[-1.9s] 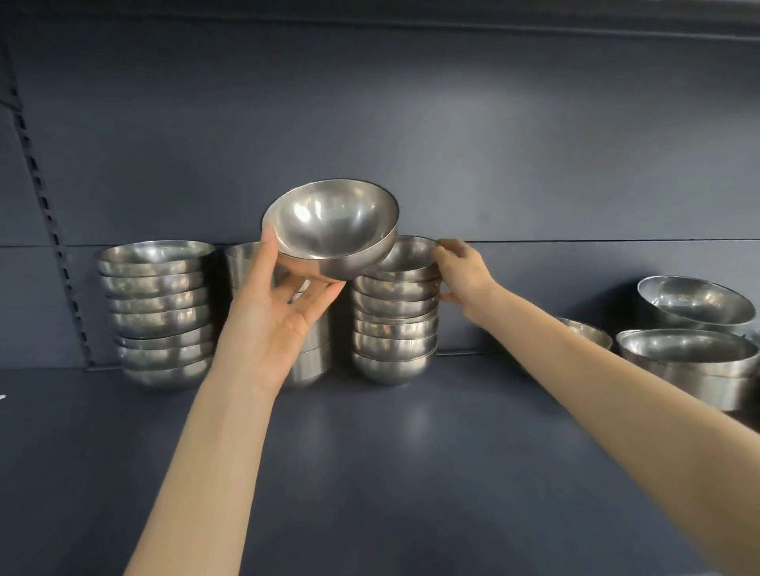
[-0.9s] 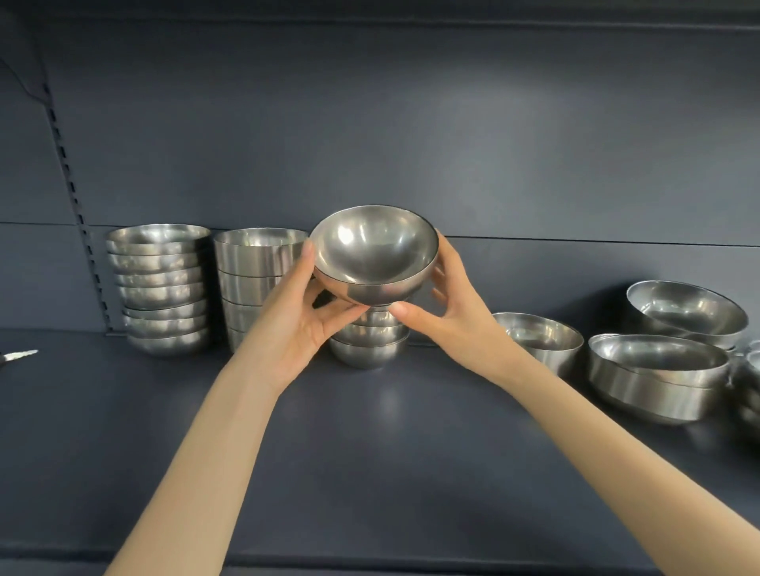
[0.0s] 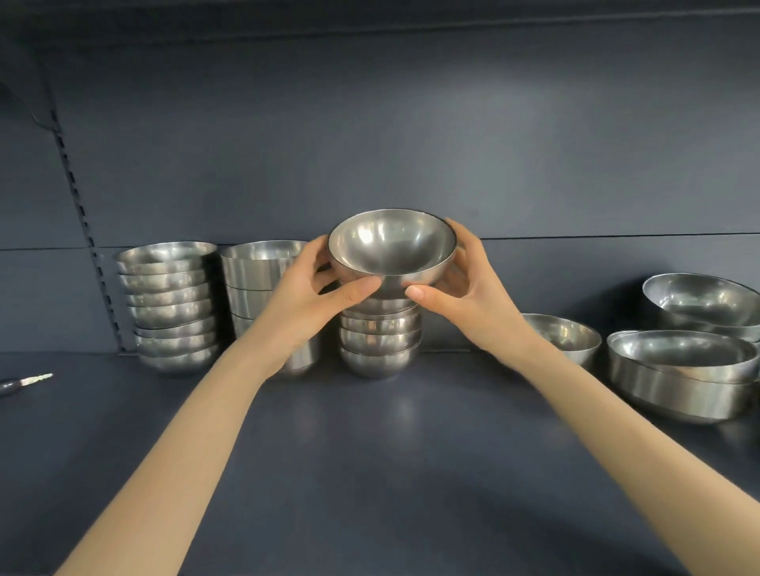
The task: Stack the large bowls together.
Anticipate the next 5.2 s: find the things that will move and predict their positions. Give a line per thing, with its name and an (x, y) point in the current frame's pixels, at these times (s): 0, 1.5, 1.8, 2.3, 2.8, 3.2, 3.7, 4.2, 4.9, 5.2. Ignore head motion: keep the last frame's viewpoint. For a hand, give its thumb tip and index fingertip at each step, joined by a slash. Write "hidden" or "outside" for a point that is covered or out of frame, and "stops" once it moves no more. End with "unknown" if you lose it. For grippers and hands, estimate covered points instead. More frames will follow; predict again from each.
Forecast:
round steel bowl: (392, 251) (375, 243) (380, 241) (381, 243) (372, 247) (379, 243) stops
left hand: (378, 285)/(354, 236) (370, 291)/(328, 241) (382, 289)/(335, 257) (384, 288)/(329, 256) (384, 288)/(327, 266) (389, 284)/(344, 260) (386, 276)/(330, 233) (367, 275)/(330, 241) (404, 372)/(371, 301) (456, 376)/(427, 313)
right hand: (405, 297)/(432, 227) (391, 259)/(404, 223) (395, 240)/(415, 215) (400, 241)/(415, 223) (397, 236)/(409, 223) (393, 259)/(419, 228) (397, 272)/(406, 246) (416, 271)/(436, 248) (532, 361)/(547, 296) (599, 393)/(624, 327)

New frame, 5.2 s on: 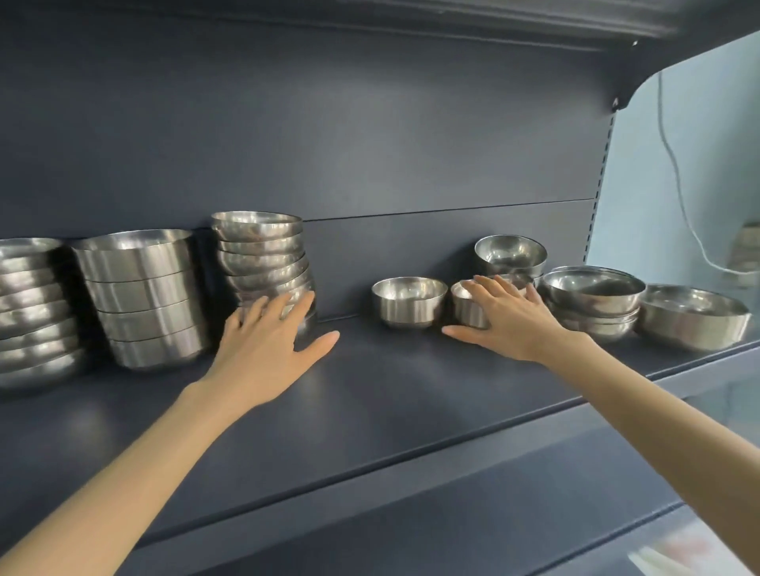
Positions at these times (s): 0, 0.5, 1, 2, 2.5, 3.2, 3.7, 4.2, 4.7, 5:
round steel bowl: (467, 291) (467, 291) (467, 291) (498, 298) (482, 278) (429, 283) (401, 305) (402, 312) (419, 319) (419, 318)
left hand: (337, 330)/(310, 285) (452, 307)/(438, 274) (523, 301)/(514, 309) (497, 303)/(499, 300) (488, 289)/(480, 257) (450, 292)/(418, 269) (418, 319)/(386, 282) (420, 326)/(369, 284) (433, 337)/(401, 296) (435, 338)/(401, 294)
right hand: (443, 326)/(459, 277) (510, 292)/(516, 254) (532, 296)/(519, 268) (515, 302)/(516, 296) (505, 286)/(507, 284) (462, 292)/(470, 289) (434, 314)/(438, 311) (440, 322)/(434, 306) (536, 294)/(537, 276) (567, 295)/(568, 294)

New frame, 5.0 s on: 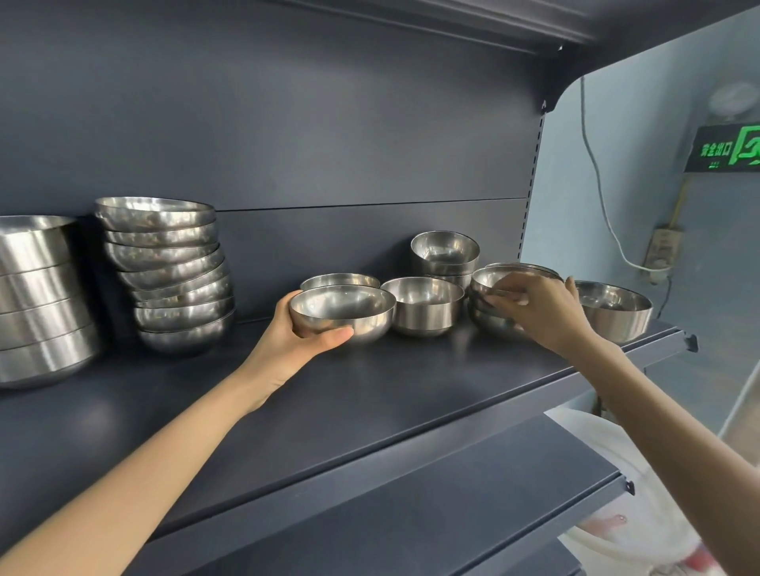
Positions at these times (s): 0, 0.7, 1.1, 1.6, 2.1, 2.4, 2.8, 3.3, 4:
round steel bowl: (342, 315) (345, 316) (349, 322) (344, 326) (338, 325) (333, 338) (244, 381) (200, 385) (258, 351)
round steel bowl: (511, 286) (499, 265) (381, 270) (345, 294) (339, 293) (337, 307) (254, 338) (209, 343) (258, 322)
left hand: (347, 336)/(321, 289) (356, 343)/(323, 292) (358, 343)/(325, 289) (350, 340)/(317, 291) (345, 338)/(303, 269) (345, 358)/(290, 273) (235, 342)/(227, 321) (163, 351)/(170, 351) (224, 338)/(232, 338)
right hand: (489, 289)/(491, 289) (491, 276)/(489, 268) (392, 291)/(394, 292) (363, 316)/(359, 314) (355, 319)/(354, 315) (354, 345)/(354, 338) (274, 381)/(272, 373) (231, 384)/(227, 314) (333, 310)/(339, 303)

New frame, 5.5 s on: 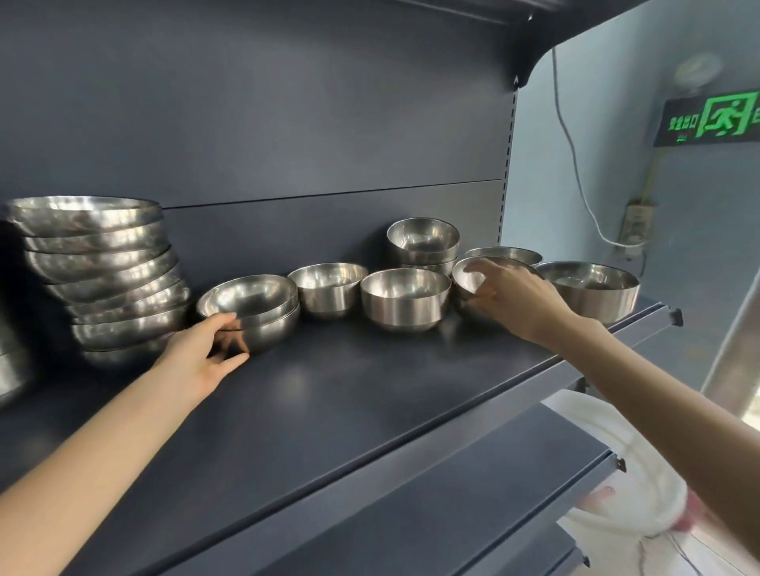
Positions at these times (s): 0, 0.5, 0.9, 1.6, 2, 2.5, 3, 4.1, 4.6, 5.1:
round steel bowl: (479, 278) (480, 282) (490, 285) (467, 268) (431, 267) (395, 259) (309, 236) (239, 257) (240, 277) (242, 291)
left hand: (238, 317)/(242, 322) (242, 320)/(243, 327) (319, 300)/(249, 273) (486, 295)/(420, 243) (448, 293)/(396, 238) (409, 285)/(360, 230) (317, 252)/(268, 211) (253, 265)/(212, 247) (259, 296)/(232, 285) (255, 301)/(229, 306)
right hand: (467, 296)/(463, 270) (473, 297)/(475, 294) (485, 291)/(485, 287) (486, 286)/(485, 279) (451, 290)/(443, 288) (416, 278)/(407, 272) (439, 217)/(429, 216) (271, 282)/(286, 234) (261, 309)/(284, 254) (275, 309)/(287, 262)

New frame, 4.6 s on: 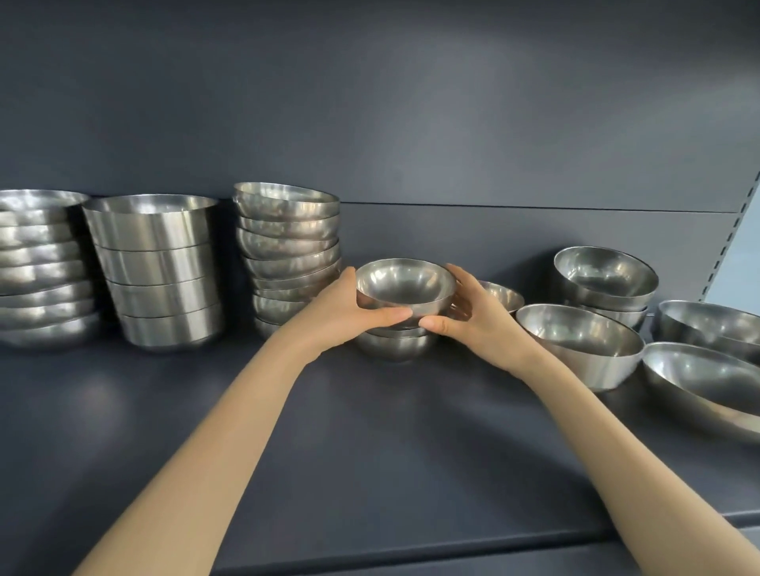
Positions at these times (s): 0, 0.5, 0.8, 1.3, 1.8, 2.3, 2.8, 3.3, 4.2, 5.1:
round steel bowl: (405, 290) (401, 303) (399, 302) (399, 296) (401, 296) (390, 296) (395, 292) (395, 285) (396, 287) (404, 294)
left hand: (414, 310)/(389, 291) (408, 313)/(384, 314) (403, 309)/(375, 287) (396, 314)/(395, 317) (396, 305)/(391, 287) (372, 315)/(353, 284) (402, 343)/(360, 316) (413, 339)/(371, 314) (408, 334)/(370, 308) (409, 320)/(356, 300)
right hand: (413, 324)/(440, 267) (422, 324)/(440, 276) (449, 305)/(458, 285) (473, 316)/(477, 308) (437, 320)/(437, 270) (400, 327)/(434, 315) (408, 300)/(418, 301) (402, 321)/(408, 306) (421, 304)/(436, 307) (431, 298)/(452, 275)

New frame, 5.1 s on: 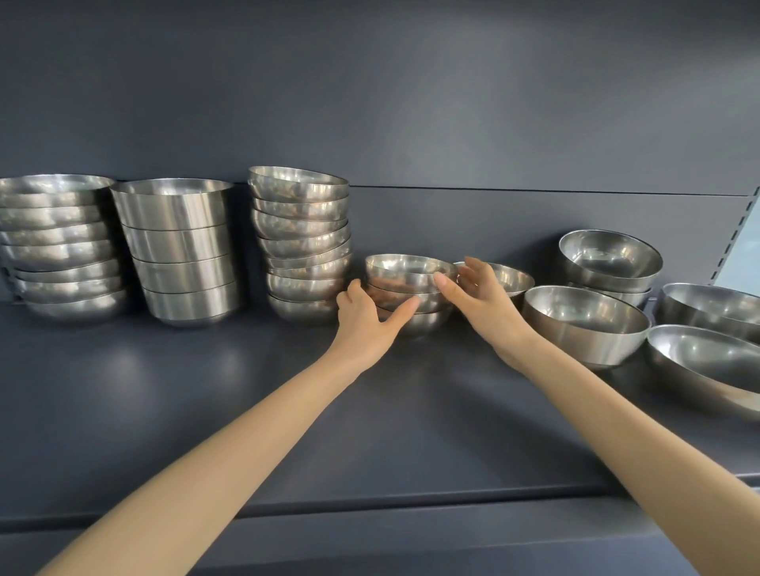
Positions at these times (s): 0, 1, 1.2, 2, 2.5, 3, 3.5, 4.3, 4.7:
round steel bowl: (411, 318) (412, 334) (411, 336) (327, 336) (225, 317) outside outside outside (2, 185)
round steel bowl: (410, 300) (412, 313) (411, 315) (328, 304) (223, 272) outside outside outside outside
round steel bowl: (410, 273) (413, 281) (413, 278) (341, 247) (238, 214) outside outside (1, 130) outside
left hand: (414, 298)/(364, 279) (406, 287)/(389, 276) (404, 288)/(388, 279) (323, 273)/(319, 240) (207, 249)/(212, 215) outside outside outside outside
right hand: (435, 276)/(457, 256) (427, 296)/(437, 299) (426, 296)/(434, 287) (359, 279)/(389, 235) (255, 244)/(300, 217) outside/(96, 150) outside/(42, 111) outside/(71, 147) outside/(86, 128)

